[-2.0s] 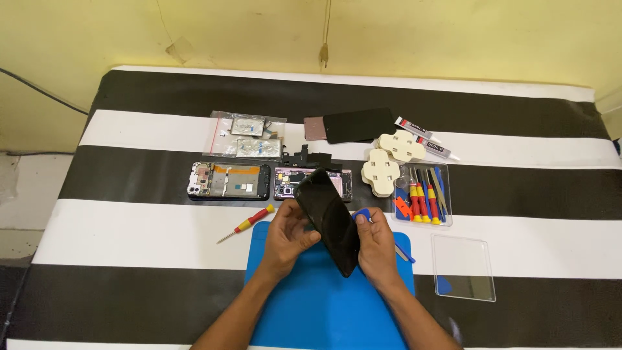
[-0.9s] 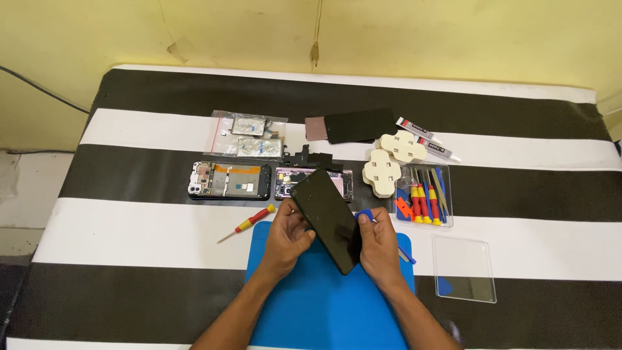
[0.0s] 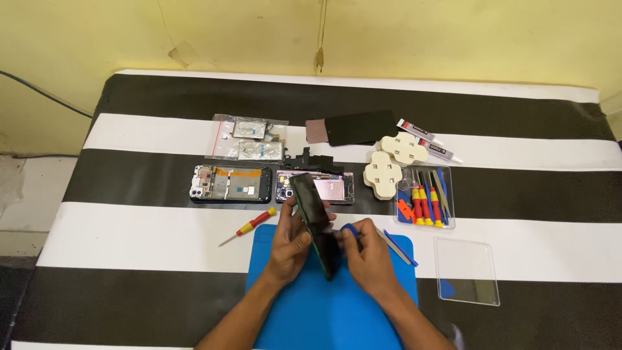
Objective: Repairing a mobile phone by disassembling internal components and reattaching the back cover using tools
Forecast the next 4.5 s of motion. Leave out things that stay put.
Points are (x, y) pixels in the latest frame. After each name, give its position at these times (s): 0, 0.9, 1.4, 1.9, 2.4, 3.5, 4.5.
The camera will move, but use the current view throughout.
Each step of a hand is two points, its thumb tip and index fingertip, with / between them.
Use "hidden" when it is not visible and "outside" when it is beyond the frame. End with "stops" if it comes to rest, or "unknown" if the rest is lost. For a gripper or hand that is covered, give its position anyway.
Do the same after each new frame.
green smartphone with black screen: (315, 226) (341, 235) (318, 238) (317, 238) (317, 240) (315, 241) (312, 241)
blue triangular pry pick: (348, 230) (413, 217) (345, 250) (343, 246) (344, 247) (341, 248) (335, 248)
left hand: (310, 235)/(308, 196) (314, 249)/(330, 228) (319, 236)/(310, 238) (322, 239)/(313, 238) (323, 243)/(323, 234) (324, 247)/(323, 236) (329, 250)/(327, 233)
right hand: (345, 230)/(345, 235) (409, 216)/(407, 215) (351, 250)/(348, 242) (344, 247)/(347, 242) (342, 250)/(345, 242) (339, 248)/(342, 242) (337, 249)/(337, 241)

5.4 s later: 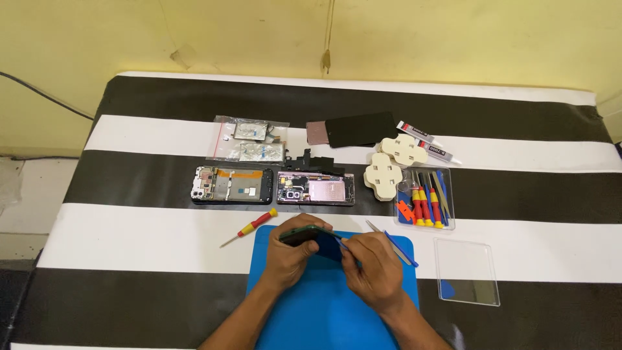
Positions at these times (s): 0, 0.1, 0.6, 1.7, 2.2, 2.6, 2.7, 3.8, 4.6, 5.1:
green smartphone with black screen: (316, 240) (315, 240) (312, 239) (318, 243) (315, 250) (315, 249) (315, 249) (316, 252) (305, 238) (302, 236)
blue triangular pry pick: (343, 244) (344, 244) (345, 241) (367, 238) (358, 241) (358, 242) (358, 242) (349, 241) (335, 247) (335, 247)
left hand: (318, 247)/(321, 228) (315, 245)/(318, 226) (311, 242)/(315, 225) (327, 242)/(321, 214) (322, 236)/(320, 218) (324, 236)/(323, 215) (325, 237)/(323, 215) (313, 222)/(313, 212) (282, 210)/(288, 208) (279, 209)/(285, 205)
right hand: (342, 251)/(343, 243) (342, 251)/(345, 244) (344, 250)/(347, 242) (366, 239)/(366, 232) (358, 244)/(361, 230) (360, 247)/(363, 234) (359, 247)/(363, 233) (349, 245)/(355, 233) (334, 250)/(338, 240) (335, 251)/(336, 241)

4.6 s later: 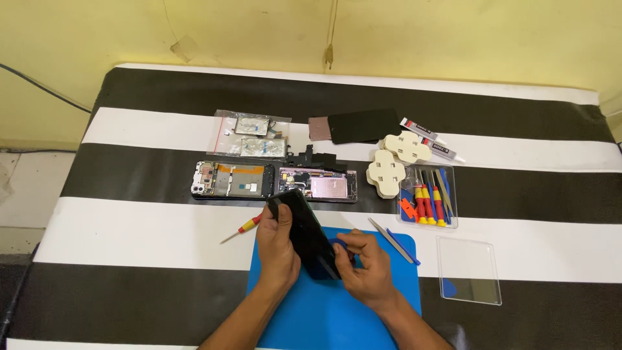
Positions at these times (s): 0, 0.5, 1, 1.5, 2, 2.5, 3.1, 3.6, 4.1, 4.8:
green smartphone with black screen: (306, 235) (303, 233) (300, 232) (299, 229) (299, 232) (301, 227) (296, 226) (301, 225) (293, 217) (307, 224)
blue triangular pry pick: (337, 244) (337, 244) (336, 246) (356, 229) (351, 260) stops
left hand: (283, 206)/(289, 204) (280, 205)/(286, 201) (274, 205)/(280, 196) (268, 203)/(277, 194) (262, 204)/(274, 196) (278, 214)/(278, 188) (290, 228)/(269, 184) (299, 225)/(270, 184) (300, 219)/(271, 190) (308, 219)/(289, 179)
right hand: (336, 248)/(340, 238) (336, 249)/(338, 239) (336, 250)/(337, 240) (353, 238)/(351, 231) (348, 252)/(341, 243) (325, 270)/(326, 248) (333, 263)/(329, 241) (330, 264)/(329, 243) (328, 261)/(329, 246) (400, 216)/(399, 208)

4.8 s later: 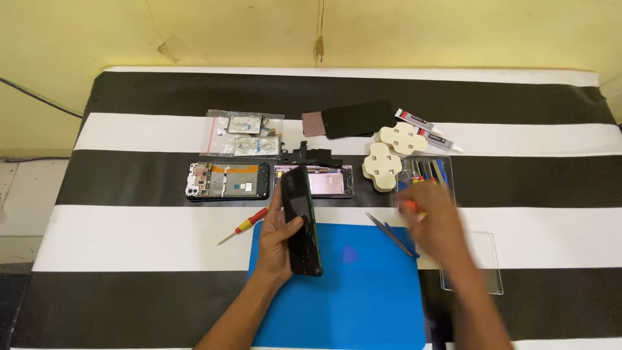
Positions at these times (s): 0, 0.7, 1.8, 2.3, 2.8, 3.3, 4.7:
green smartphone with black screen: (301, 222) (307, 223) (308, 222) (320, 245) (312, 254) (334, 235) (330, 234)
left hand: (302, 216)/(281, 176) (296, 220)/(289, 181) (293, 218)/(299, 183) (319, 233)/(341, 221) (315, 233)/(342, 224) (306, 234)/(309, 192) (309, 235)/(309, 215)
right hand: (395, 209)/(394, 201) (415, 200)/(410, 197) (403, 200)/(410, 201) (411, 201)/(412, 197) (342, 244)/(330, 235) (357, 227)/(350, 213) (356, 241)/(348, 219)

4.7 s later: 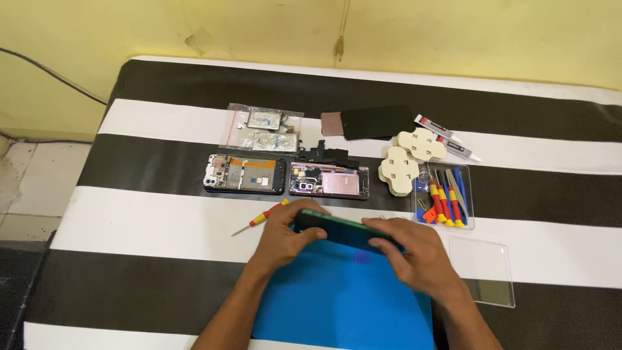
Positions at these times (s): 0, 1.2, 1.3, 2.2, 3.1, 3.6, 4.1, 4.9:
metal SIM ejector pin: (422, 204) (422, 204) (422, 204) hidden (430, 190) (338, 218) (327, 221) (323, 221)
left hand: (328, 232)/(329, 212) (325, 223)/(318, 219) (326, 224)/(319, 219) (332, 231)/(325, 225) (333, 230)/(324, 226) (333, 228)/(328, 223) (335, 227)/(325, 228) (333, 220)/(322, 226)
right hand: (374, 242)/(367, 219) (443, 206)/(439, 198) (441, 210)/(436, 203) (426, 209)/(428, 203) (435, 195)/(439, 183) (343, 215)/(343, 207) (333, 219)/(336, 227) (328, 223)/(329, 230)

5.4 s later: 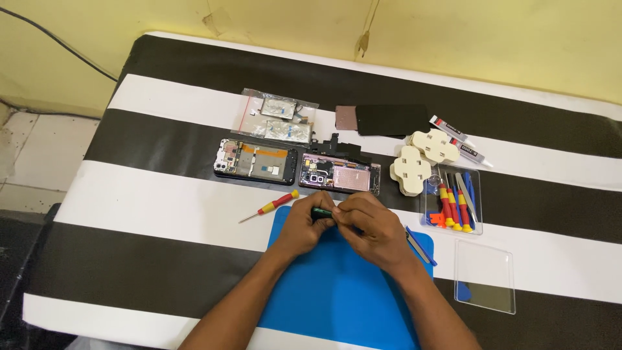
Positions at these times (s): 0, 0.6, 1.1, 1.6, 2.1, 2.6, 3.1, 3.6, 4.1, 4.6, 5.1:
green smartphone with black screen: (350, 220) (365, 233) (356, 229) (355, 227) (355, 227) (355, 227) (355, 227) (355, 227) (351, 225) (353, 233) (352, 233)
metal SIM ejector pin: (334, 212) (391, 202) (400, 212) (361, 259) hidden hidden hidden hidden hidden (394, 263) hidden
black SIM card tray: hidden hidden hidden hidden hidden hidden hidden hidden (335, 260) (373, 265) (350, 242)
left hand: (342, 213)/(331, 219) (346, 229)/(340, 237) (325, 234)/(335, 236) (305, 237)/(335, 233) (309, 236)/(332, 230) (308, 236)/(333, 230) (310, 234)/(332, 230) (311, 234)/(336, 228) (311, 234)/(327, 230) (313, 241)/(336, 230) (336, 229)/(338, 238)
right hand: (334, 217)/(338, 223) (398, 205)/(394, 194) (396, 228)/(392, 224) (361, 265)/(366, 259) (327, 250)/(331, 245) (329, 248)/(333, 245) (332, 250)/(334, 249) (332, 250)/(335, 250) (340, 278)/(344, 272) (378, 289)/(383, 281) (365, 257)/(361, 254)

